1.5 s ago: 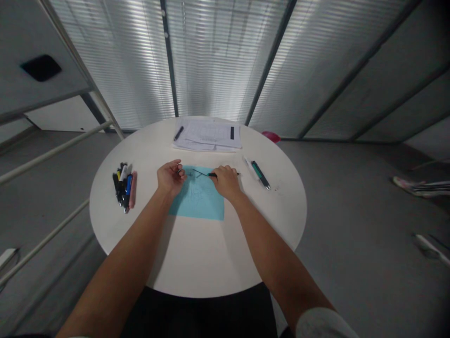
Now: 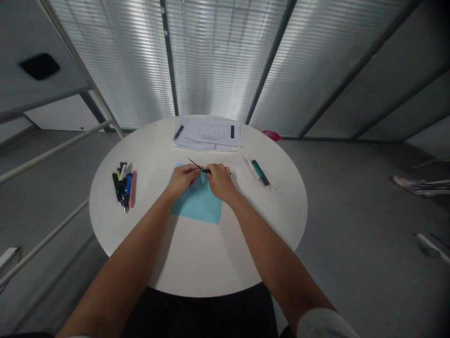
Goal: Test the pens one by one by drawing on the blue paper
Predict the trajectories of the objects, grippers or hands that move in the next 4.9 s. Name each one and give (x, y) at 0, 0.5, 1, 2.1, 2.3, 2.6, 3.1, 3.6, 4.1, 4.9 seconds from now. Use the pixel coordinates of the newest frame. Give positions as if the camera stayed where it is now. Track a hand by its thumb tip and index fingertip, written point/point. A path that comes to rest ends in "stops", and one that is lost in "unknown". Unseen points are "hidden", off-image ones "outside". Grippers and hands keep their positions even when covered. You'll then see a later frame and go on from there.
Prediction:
thin pen ink refill: (195, 163) (187, 160) (188, 160) (197, 161) (208, 159) hidden hidden hidden hidden hidden
left hand: (202, 172)/(202, 171) (196, 163)/(193, 167) (195, 162)/(193, 166) (201, 171)/(202, 166) (196, 174)/(200, 168) (195, 174)/(197, 169) (198, 177)/(198, 175) (197, 168)/(197, 169) (196, 164)/(196, 164) (198, 164)/(200, 164)
right hand: (207, 173)/(204, 171) (209, 171)/(209, 169) (203, 173)/(202, 168) (207, 169)/(204, 164) (211, 166)/(208, 162) (212, 164)/(209, 161) (210, 166)/(207, 163) (208, 167)/(206, 166) (207, 169)/(205, 167) (207, 171)/(201, 163)

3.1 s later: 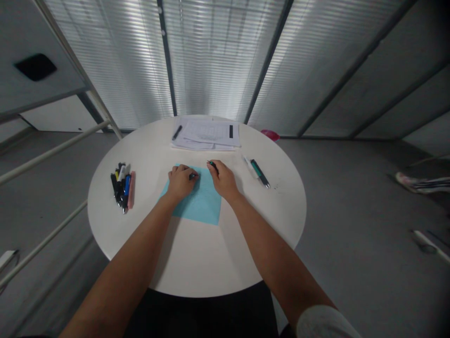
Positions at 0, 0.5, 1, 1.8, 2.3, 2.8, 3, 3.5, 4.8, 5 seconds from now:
left hand: (197, 177)/(197, 176) (196, 169)/(196, 170) (195, 164)/(195, 164) (197, 165)/(199, 164) (198, 166)/(199, 166) (200, 168)/(200, 171) (201, 169)/(201, 172) (201, 169)/(201, 173) (202, 174)/(200, 171) (196, 172)/(195, 163)
right hand: (209, 166)/(207, 163) (207, 167)/(205, 166) (206, 169)/(204, 167) (206, 171)/(200, 163) (207, 171)/(201, 165) (206, 174)/(201, 166) (205, 174)/(203, 165) (204, 175)/(203, 174) stops

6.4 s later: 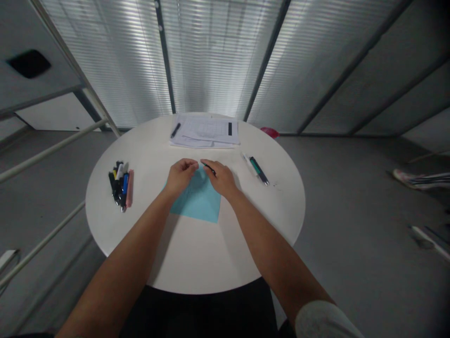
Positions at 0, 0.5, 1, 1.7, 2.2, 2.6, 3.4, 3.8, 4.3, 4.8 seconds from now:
right hand: (206, 168)/(201, 160) (205, 170)/(199, 165) (204, 170)/(198, 166) (203, 175)/(199, 171) (202, 175)/(199, 172) (202, 174)/(199, 171) (203, 172)/(200, 170) (203, 173)/(200, 171) (205, 175)/(202, 170) (206, 174)/(206, 174)

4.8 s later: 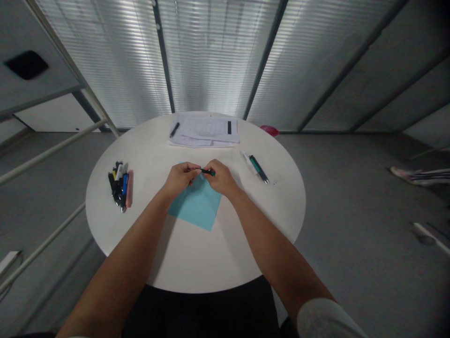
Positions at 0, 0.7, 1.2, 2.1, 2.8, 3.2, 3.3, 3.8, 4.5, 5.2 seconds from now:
green pen with black grip: (211, 173) (210, 171) (209, 170) (208, 169) (207, 169) (206, 170) (206, 170) (205, 168) (202, 167) (200, 166)
left hand: (202, 171)/(200, 170) (198, 167)/(198, 165) (195, 164)/(194, 166) (195, 165)/(194, 164) (194, 165)/(195, 162) (193, 164)/(194, 161) (193, 164)/(194, 161) (192, 163)/(192, 160) (187, 159)/(187, 158) (185, 158)/(184, 158)

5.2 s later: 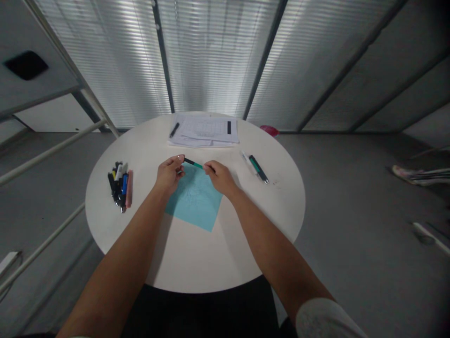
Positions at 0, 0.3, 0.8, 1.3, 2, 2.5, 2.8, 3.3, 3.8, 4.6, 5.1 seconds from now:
green pen with black grip: (200, 166) (198, 167) (203, 162) (217, 162) (224, 161) (227, 163) (228, 162) (226, 161) (227, 162) (230, 165) (222, 171)
left hand: (185, 158)/(183, 158) (184, 158)/(181, 159) (190, 161)/(187, 165) (201, 173)/(200, 173) (193, 174)/(195, 174) stops
right hand: (205, 167)/(204, 169) (201, 172)/(203, 168) (216, 154)/(216, 159) (234, 148)/(217, 159) (246, 150)/(231, 160) (247, 148)/(234, 160) (238, 146)/(231, 158) (214, 160)/(219, 159) unknown

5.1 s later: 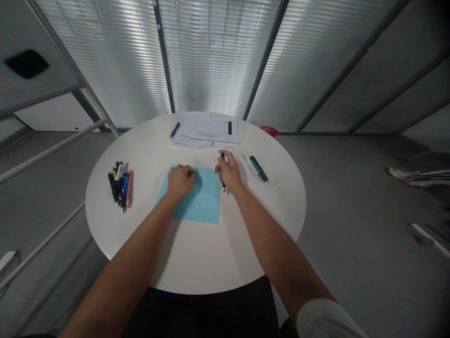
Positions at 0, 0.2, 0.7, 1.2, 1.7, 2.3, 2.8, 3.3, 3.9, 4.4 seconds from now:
green pen with black grip: (224, 172) (223, 171) (223, 163) (234, 161) (245, 160) (246, 163) stops
left hand: (191, 174)/(193, 173) (191, 174)/(193, 173) (191, 174)/(193, 173) (192, 174)/(193, 173) (191, 174)/(193, 173) (192, 174)/(193, 173) (192, 174)/(193, 173) (192, 174)/(194, 173) (190, 174)/(192, 172) (165, 165)/(165, 165)
right hand: (219, 158)/(220, 152) (217, 159)/(220, 153) (220, 166)/(221, 149) (233, 166)/(229, 158) (241, 165)/(238, 160) (244, 166)/(239, 163) (246, 164)/(240, 162) (219, 172)/(212, 173) (213, 173)/(208, 174) (212, 173)/(208, 175)

